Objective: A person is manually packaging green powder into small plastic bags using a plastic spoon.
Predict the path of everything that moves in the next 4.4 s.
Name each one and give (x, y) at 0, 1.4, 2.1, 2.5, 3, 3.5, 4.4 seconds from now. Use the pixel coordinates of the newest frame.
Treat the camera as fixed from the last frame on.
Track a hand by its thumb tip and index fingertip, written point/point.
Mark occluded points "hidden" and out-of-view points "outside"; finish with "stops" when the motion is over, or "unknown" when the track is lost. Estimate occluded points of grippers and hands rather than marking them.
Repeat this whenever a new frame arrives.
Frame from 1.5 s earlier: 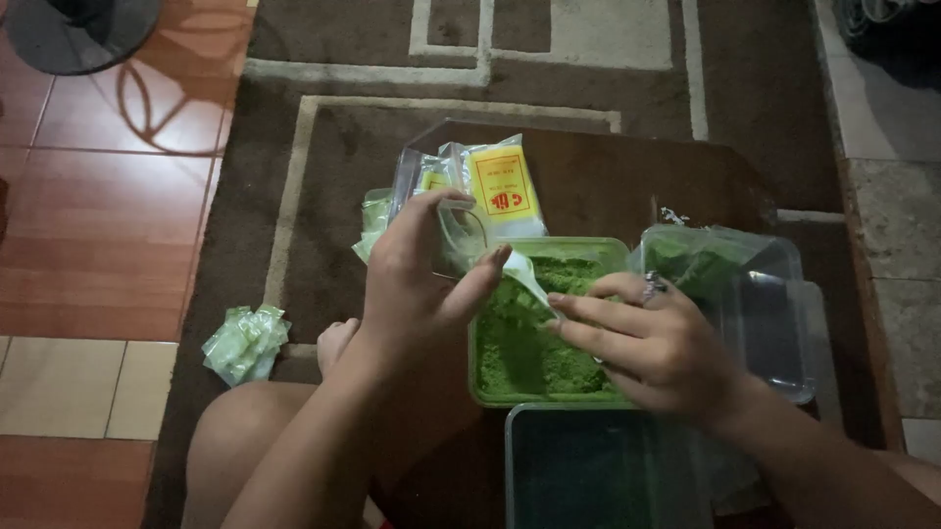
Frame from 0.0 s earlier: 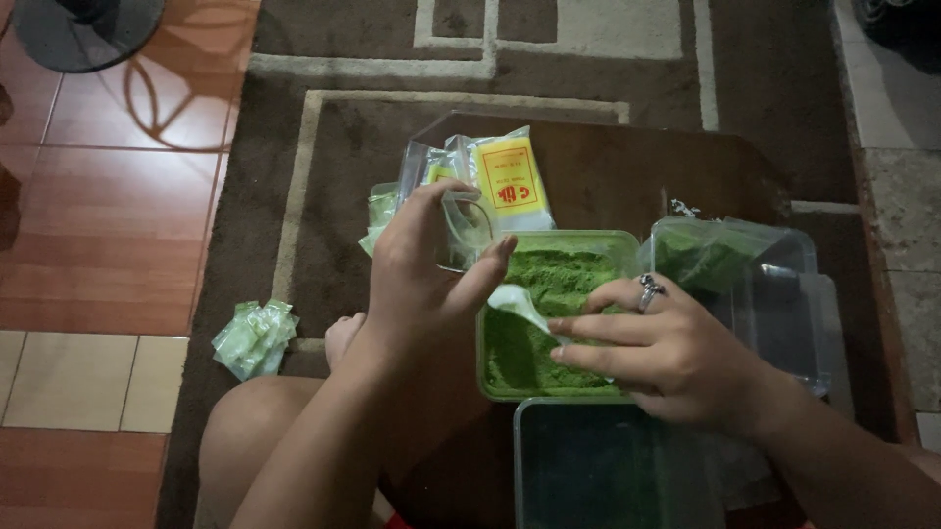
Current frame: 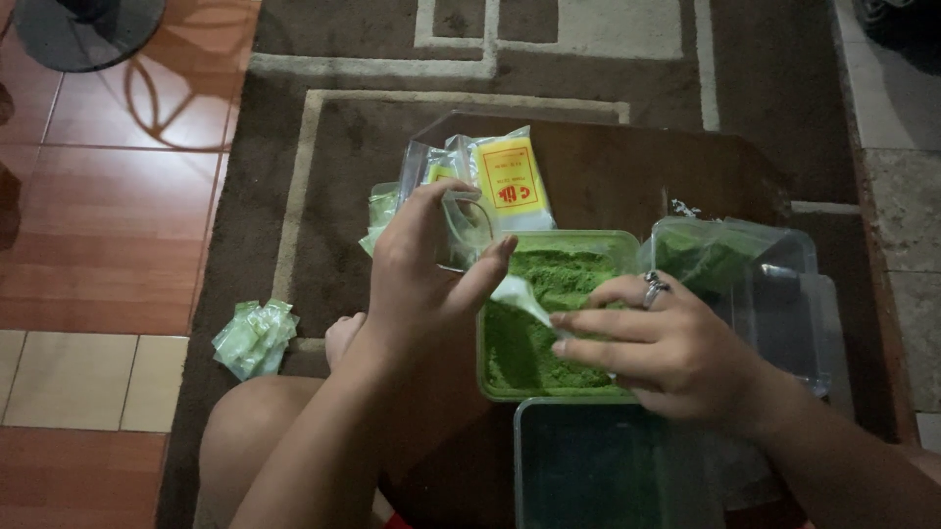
white plastic spoon: (534, 309) (557, 286) (572, 309) (598, 341) (621, 370) (639, 270) (597, 329)
right hand: (610, 365)/(559, 349) (609, 337)/(579, 323) (632, 363)/(591, 345) (673, 398)/(621, 377) (676, 376)/(650, 378) (696, 283)/(668, 268) (642, 325)/(615, 324)

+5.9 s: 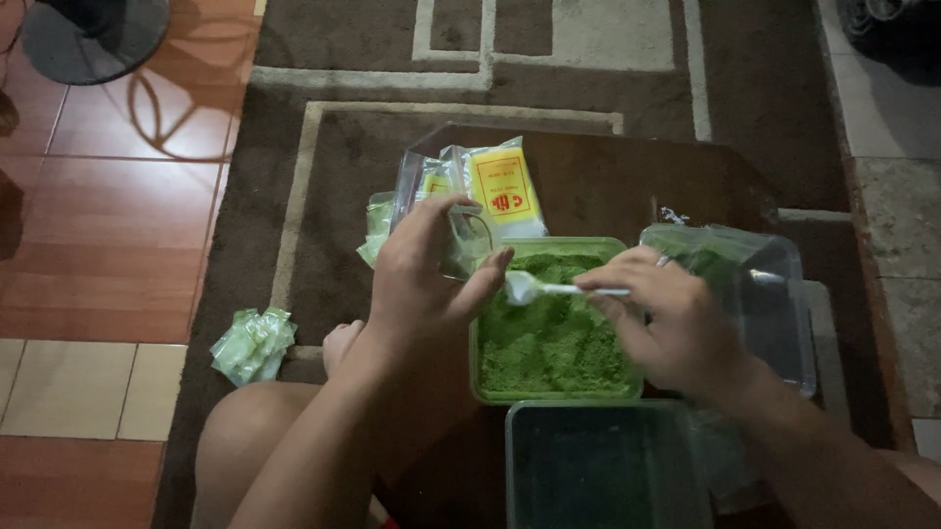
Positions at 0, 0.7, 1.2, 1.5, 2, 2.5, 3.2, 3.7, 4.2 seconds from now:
white plastic spoon: (559, 289) (544, 311) (596, 287) (540, 327) (528, 357) (609, 278) (532, 354) (588, 305) (609, 271)
right hand: (597, 292)/(580, 282) (595, 342)/(561, 337) (627, 313)/(599, 303) (579, 380)/(552, 368) (587, 384)/(558, 383) (656, 310)/(633, 291) (581, 402)/(552, 395) (669, 335)/(622, 315) (650, 277)/(628, 264)

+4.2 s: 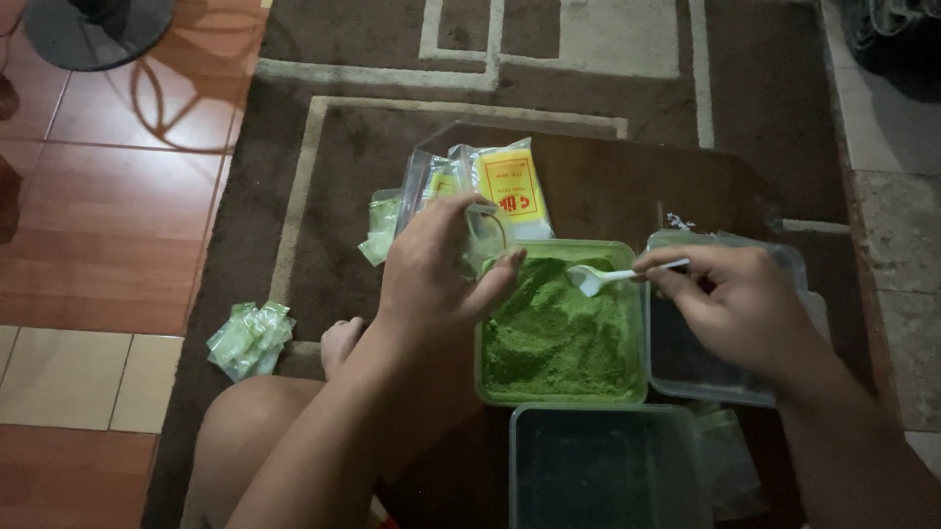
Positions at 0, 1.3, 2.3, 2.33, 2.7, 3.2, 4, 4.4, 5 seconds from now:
white plastic spoon: (619, 275) (571, 347) (634, 273) (626, 276) (603, 289) (606, 294) (603, 307) (590, 304) (600, 306)
right hand: (660, 282)/(638, 268) (620, 404)/(594, 386) (675, 295)/(655, 278) (667, 297)/(647, 282) (643, 300)/(618, 295) (655, 311)/(629, 301) (647, 312)/(623, 309) (632, 315)/(609, 306) (644, 308)/(623, 302)

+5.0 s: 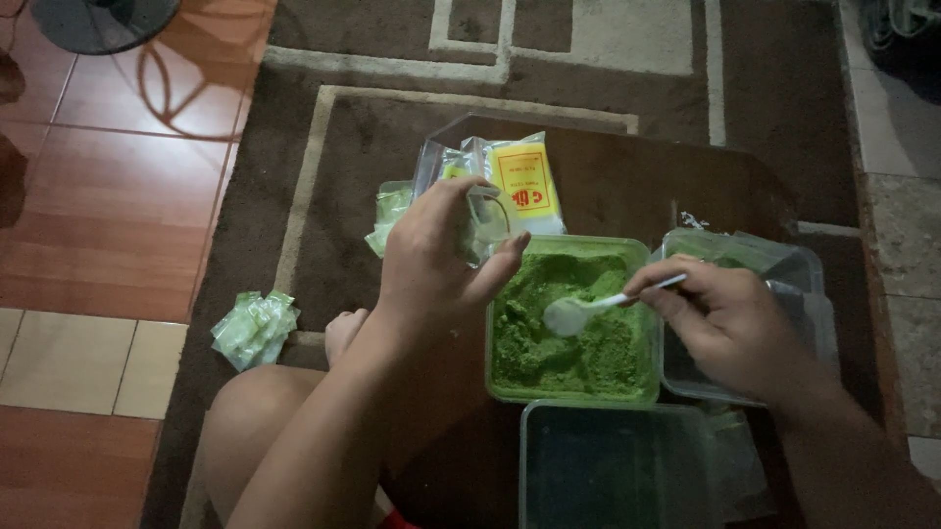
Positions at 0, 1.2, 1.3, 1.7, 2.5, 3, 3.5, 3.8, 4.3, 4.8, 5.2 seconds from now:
white plastic spoon: (607, 301) (596, 315) (582, 323) (587, 298) (619, 275) (583, 285) (571, 294) (560, 291) (556, 298) (565, 289) (630, 267)
right hand: (651, 303)/(630, 297) (646, 312)/(621, 309) (628, 320)/(603, 312) (635, 307)/(613, 297) (661, 277)/(644, 269) (623, 303)/(612, 291) (612, 319)/(595, 309) (598, 327)/(574, 305) (592, 333)/(572, 311) (606, 322)/(584, 301) (698, 282)/(682, 263)

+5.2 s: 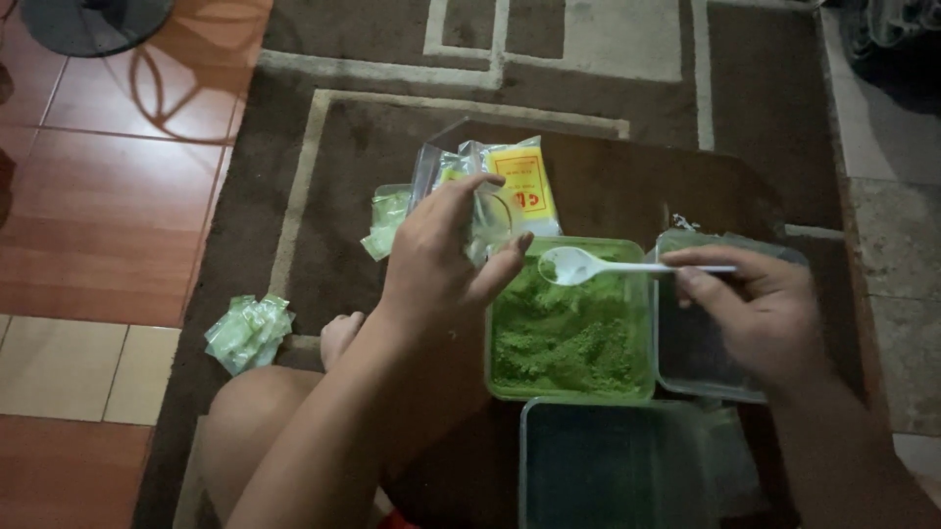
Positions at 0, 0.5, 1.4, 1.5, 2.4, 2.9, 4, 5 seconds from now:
white plastic spoon: (625, 267) (692, 270) (703, 276) (649, 283) (704, 269) (629, 311) (648, 303) (658, 296)
small clear zip bag: (491, 225) (534, 269) (542, 276) (541, 270) (546, 276) (562, 294) (512, 246) (411, 237)
left hand: (519, 239)/(499, 179) (561, 285)/(545, 227) (567, 292)/(554, 240) (564, 281)/(547, 239) (572, 294)/(551, 233) (583, 318)/(570, 245) (543, 270)/(527, 205) (445, 260)/(421, 204)
right hand: (690, 281)/(675, 263) (803, 284)/(778, 267) (780, 291)/(758, 285) (700, 294)/(686, 282) (814, 265)/(792, 251) (688, 351)/(695, 346) (703, 322)/(687, 309) (697, 322)/(689, 304)

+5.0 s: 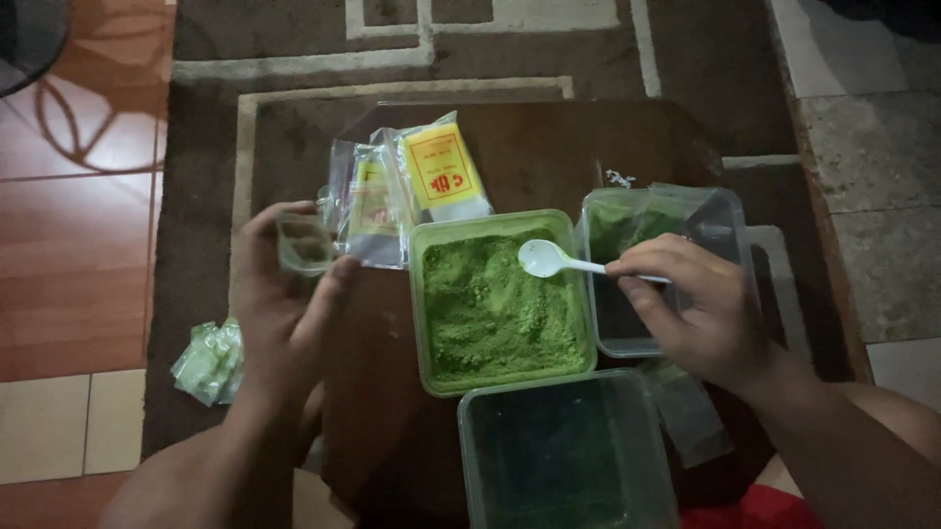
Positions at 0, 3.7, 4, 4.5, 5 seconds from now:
white plastic spoon: (584, 266) (592, 307) (553, 326) (598, 281) (662, 268)
small clear zip bag: (304, 245) (306, 388) (301, 309) (376, 273) (487, 285)
left hand: (349, 263)/(309, 209) (266, 371)/(404, 327) (229, 304)/(338, 223) (425, 294)/(402, 232) (524, 318)/(483, 248)
right hand: (626, 287)/(614, 270) (644, 316)/(637, 309) (605, 351)/(585, 334) (670, 288)/(647, 277) (766, 273)/(739, 260)

